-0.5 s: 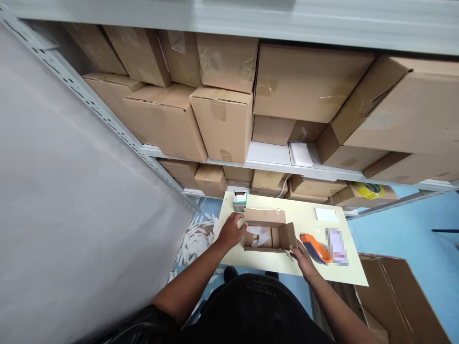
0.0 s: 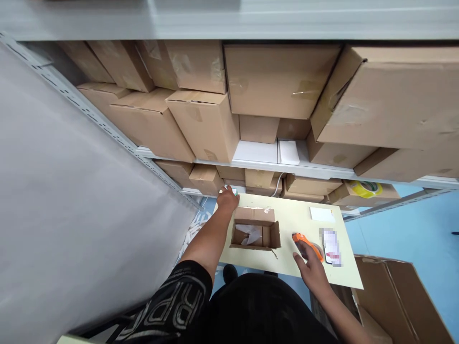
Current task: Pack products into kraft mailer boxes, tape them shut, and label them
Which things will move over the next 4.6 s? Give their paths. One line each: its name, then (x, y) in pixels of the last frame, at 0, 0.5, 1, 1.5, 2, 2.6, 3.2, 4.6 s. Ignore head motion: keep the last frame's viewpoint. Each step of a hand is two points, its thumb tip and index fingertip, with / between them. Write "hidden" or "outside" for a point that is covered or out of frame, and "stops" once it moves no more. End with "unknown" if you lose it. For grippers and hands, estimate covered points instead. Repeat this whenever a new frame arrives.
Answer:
kraft mailer box: (255, 229) (255, 229) (255, 229) (255, 229) (255, 229) (256, 232) (214, 254) outside
green product box: (234, 193) (234, 198) (257, 229) (258, 231) (256, 232) (258, 231) (216, 246) outside
left hand: (239, 196)/(230, 188) (220, 192)/(219, 190) (240, 227)/(238, 224) (242, 230)/(241, 228) (240, 237)/(237, 223) (238, 244)/(239, 240) (188, 296)/(192, 287) outside
right hand: (295, 254)/(297, 242) (281, 246)/(279, 241) (272, 234)/(273, 237) (271, 235)/(273, 237) (275, 236)/(278, 233) (274, 241)/(273, 244) (238, 238)/(242, 245) outside

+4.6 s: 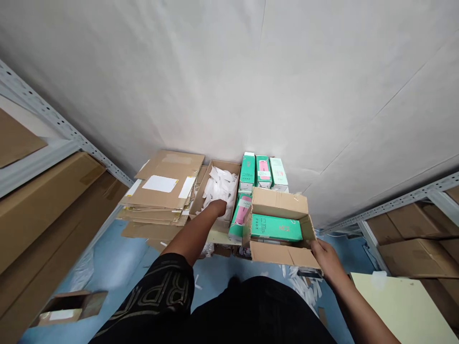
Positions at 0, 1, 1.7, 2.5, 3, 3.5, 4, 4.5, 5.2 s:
kraft mailer box: (278, 229) (276, 225) (278, 229) (391, 278) outside outside outside outside outside
green product box: (276, 228) (273, 225) (282, 227) (394, 278) outside outside outside outside hidden
bunch of white paper filler strips: hidden (218, 183) (283, 222) (380, 274) outside outside outside outside hidden
left hand: (231, 213)/(230, 205) (215, 186)/(215, 183) (278, 232)/(287, 223) (374, 266)/(363, 247) (457, 336)/(449, 323) (453, 338)/(438, 329) (442, 315)/(425, 313) outside outside
right hand: (310, 240)/(308, 251) (306, 235)/(303, 244) (311, 238)/(307, 249) (427, 322)/(405, 316) outside unknown

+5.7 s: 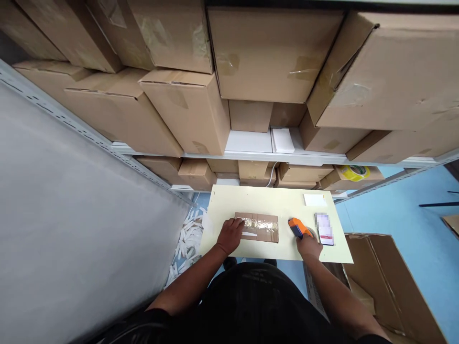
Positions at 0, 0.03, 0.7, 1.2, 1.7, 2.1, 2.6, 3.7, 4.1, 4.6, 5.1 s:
orange and blue tape dispenser: (300, 229) (299, 229) (251, 226) (250, 225) (249, 222) (263, 216) (255, 222) (256, 224) (266, 225) (312, 234) (294, 231)
left hand: (240, 230)/(245, 223) (239, 230)/(245, 223) (235, 215)/(237, 223) (237, 218)/(237, 223) (237, 220)/(237, 220) (221, 213)/(222, 214) (240, 213)/(240, 220) (246, 239)/(243, 218) stops
right hand: (299, 237)/(302, 239) (299, 237)/(302, 239) (256, 231)/(255, 229) (249, 227)/(255, 226) (248, 224)/(255, 224) (261, 215)/(273, 221) (255, 222)/(266, 226) (254, 226)/(263, 223) (263, 226)/(272, 224) (308, 232)/(318, 237) (290, 230)/(299, 233)

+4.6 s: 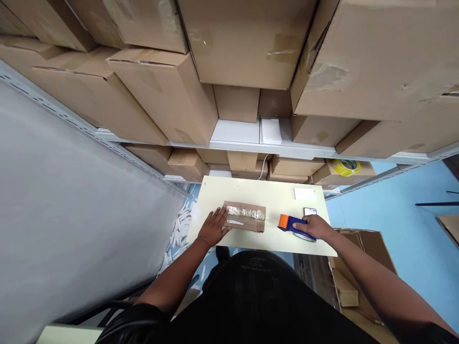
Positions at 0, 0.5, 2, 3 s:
kraft mailer box: (244, 217) (244, 217) (246, 205) (252, 199)
orange and blue tape dispenser: (296, 226) (279, 223) (285, 219) (287, 220)
left hand: (230, 226)/(229, 209) (231, 226)/(229, 209) (230, 208)/(230, 207) (285, 205)/(279, 208)
right hand: (291, 224)/(302, 230) (275, 222)/(284, 225) (262, 206)/(263, 209) (289, 228)/(288, 230)

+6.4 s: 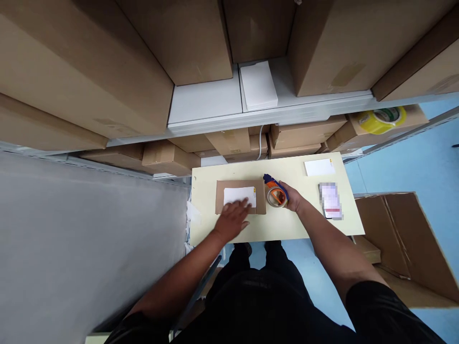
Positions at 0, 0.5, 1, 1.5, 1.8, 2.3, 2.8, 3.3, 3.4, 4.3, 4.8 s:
kraft mailer box: (240, 197) (241, 196) (253, 198) (250, 197) (251, 196) (245, 200) (242, 200) (249, 198) (248, 202) (243, 195) (244, 196)
orange and blue tape dispenser: (275, 192) (279, 208) (277, 205) (276, 194) (279, 233) (280, 197) (277, 199) (276, 217) (275, 200) (274, 245) (261, 244)
left hand: (247, 223)/(252, 205) (247, 215)/(244, 191) (255, 232)/(250, 205) (252, 223)/(248, 200) (255, 220)/(248, 198) (249, 227)/(254, 208) (249, 219)/(249, 199) (260, 223)/(251, 200) (257, 231)/(253, 205) (258, 222)/(253, 196) (257, 222)/(253, 197)
right hand: (279, 182)/(273, 188) (284, 200)/(276, 204) (284, 199)/(274, 200) (280, 183)/(275, 189) (286, 223)/(276, 225) (284, 188)/(277, 193) (282, 189)/(276, 195) (283, 210)/(272, 211) (280, 192)/(271, 196) (277, 232)/(274, 243) (255, 233)/(267, 241)

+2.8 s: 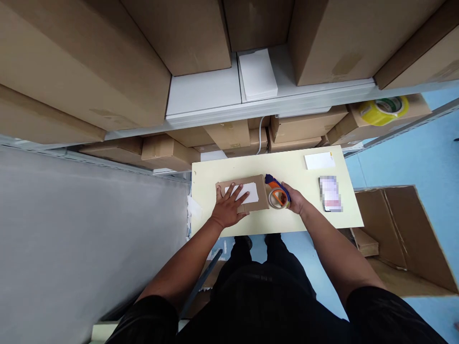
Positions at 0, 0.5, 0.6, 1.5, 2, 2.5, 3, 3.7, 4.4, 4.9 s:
orange and blue tape dispenser: (277, 193) (276, 210) (275, 194) (273, 237) (260, 237) (290, 220) (280, 161) (189, 92) (197, 87) (197, 87)
left hand: (249, 213)/(249, 192) (259, 216)/(250, 193) (257, 224)/(253, 198) (258, 215)/(253, 189) (257, 215)/(253, 190) (257, 216)/(253, 190) (256, 218)/(252, 192) (255, 221)/(251, 193) (248, 205)/(250, 193) (233, 177)/(231, 171)
right hand: (282, 183)/(276, 189) (283, 203)/(272, 204) (279, 186)/(271, 190) (277, 225)/(273, 236) (255, 226)/(267, 234) (293, 211)/(295, 225) (290, 153)/(296, 174) (185, 97)/(209, 94) (267, 211)/(270, 218) (261, 210)/(257, 212)

